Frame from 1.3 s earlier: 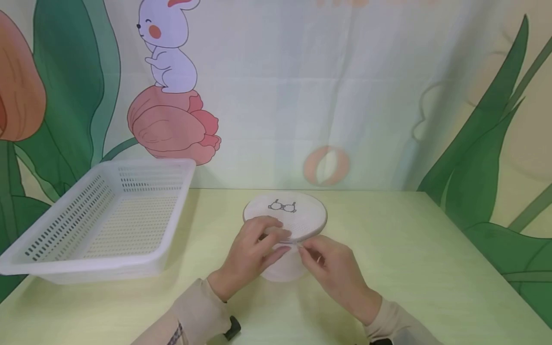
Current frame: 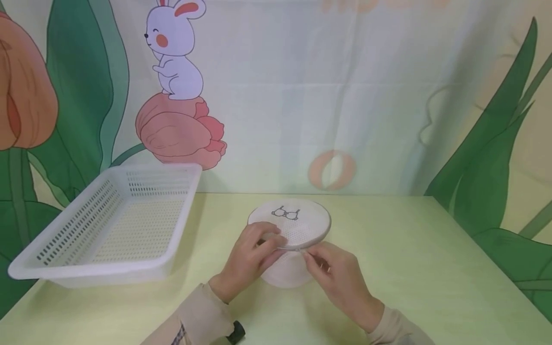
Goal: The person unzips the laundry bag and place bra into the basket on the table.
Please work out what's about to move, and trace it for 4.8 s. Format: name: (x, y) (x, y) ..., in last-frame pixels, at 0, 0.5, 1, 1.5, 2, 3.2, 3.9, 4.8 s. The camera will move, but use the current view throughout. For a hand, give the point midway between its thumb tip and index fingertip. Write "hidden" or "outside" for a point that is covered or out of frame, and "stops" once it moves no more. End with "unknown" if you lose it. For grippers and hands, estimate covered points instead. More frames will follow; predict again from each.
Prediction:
left hand: (285, 241) (281, 239) (280, 238) (278, 237) (275, 235) (271, 232) stops
right hand: (303, 251) (306, 249) (307, 248) (309, 246) (309, 245) stops

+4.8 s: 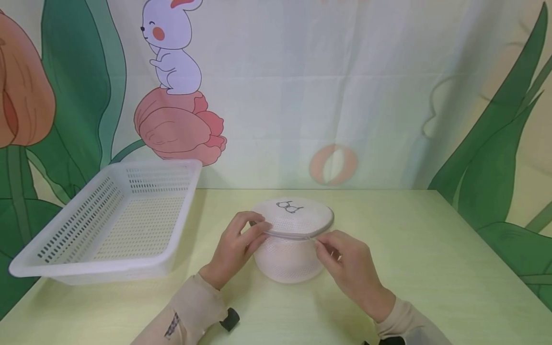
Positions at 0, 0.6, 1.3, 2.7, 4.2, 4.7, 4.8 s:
left hand: (270, 227) (268, 226) (269, 225) (298, 235) (288, 235) stops

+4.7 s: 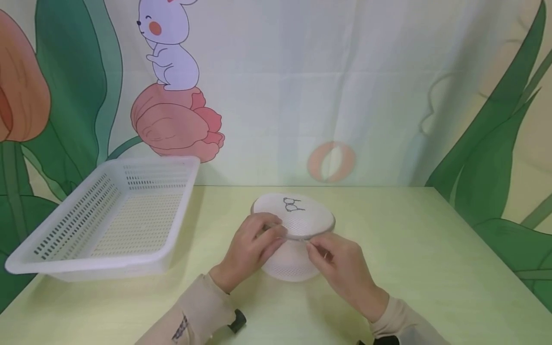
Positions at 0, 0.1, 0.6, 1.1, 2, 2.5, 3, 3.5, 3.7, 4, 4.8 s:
left hand: (284, 231) (283, 230) (279, 228) (275, 226) (268, 221) (266, 220) (264, 219) (263, 218) (265, 219) (272, 221) (298, 225)
right hand: (308, 243) (307, 242) (309, 242) (310, 240) (313, 238) (316, 235) (320, 232) stops

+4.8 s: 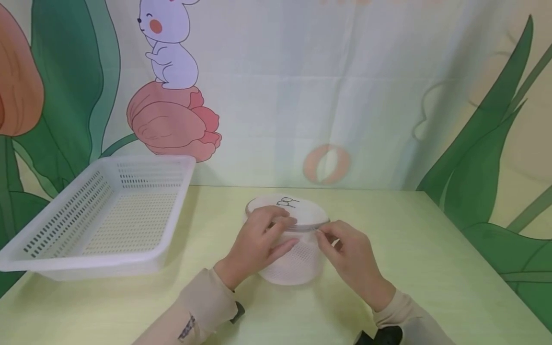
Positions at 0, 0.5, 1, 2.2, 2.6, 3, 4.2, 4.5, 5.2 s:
left hand: (295, 226) (300, 226) (298, 230) (291, 231) (290, 231) (287, 229) (286, 228) stops
right hand: (315, 231) (311, 232) (307, 236) (305, 240) (305, 241) (307, 239) (309, 237) stops

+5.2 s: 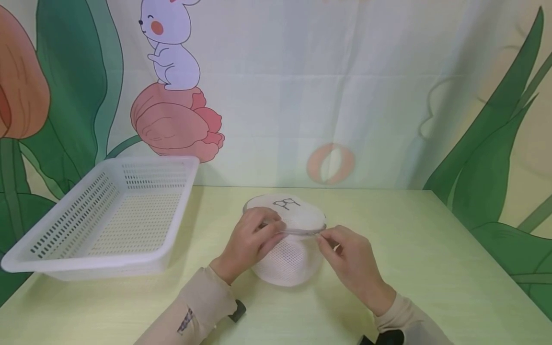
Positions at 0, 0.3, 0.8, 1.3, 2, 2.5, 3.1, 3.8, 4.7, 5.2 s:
right hand: (315, 234) (316, 234) (318, 234) (320, 232) (323, 230) (325, 228) stops

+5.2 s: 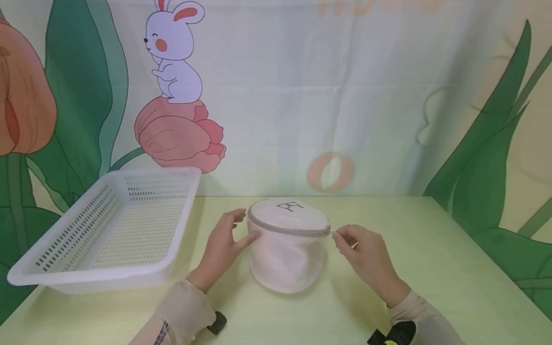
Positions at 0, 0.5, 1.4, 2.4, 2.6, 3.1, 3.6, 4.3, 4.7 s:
right hand: (329, 232) (330, 234) (328, 235) (328, 235) (331, 233) (320, 217) (294, 221) (285, 233) (287, 235)

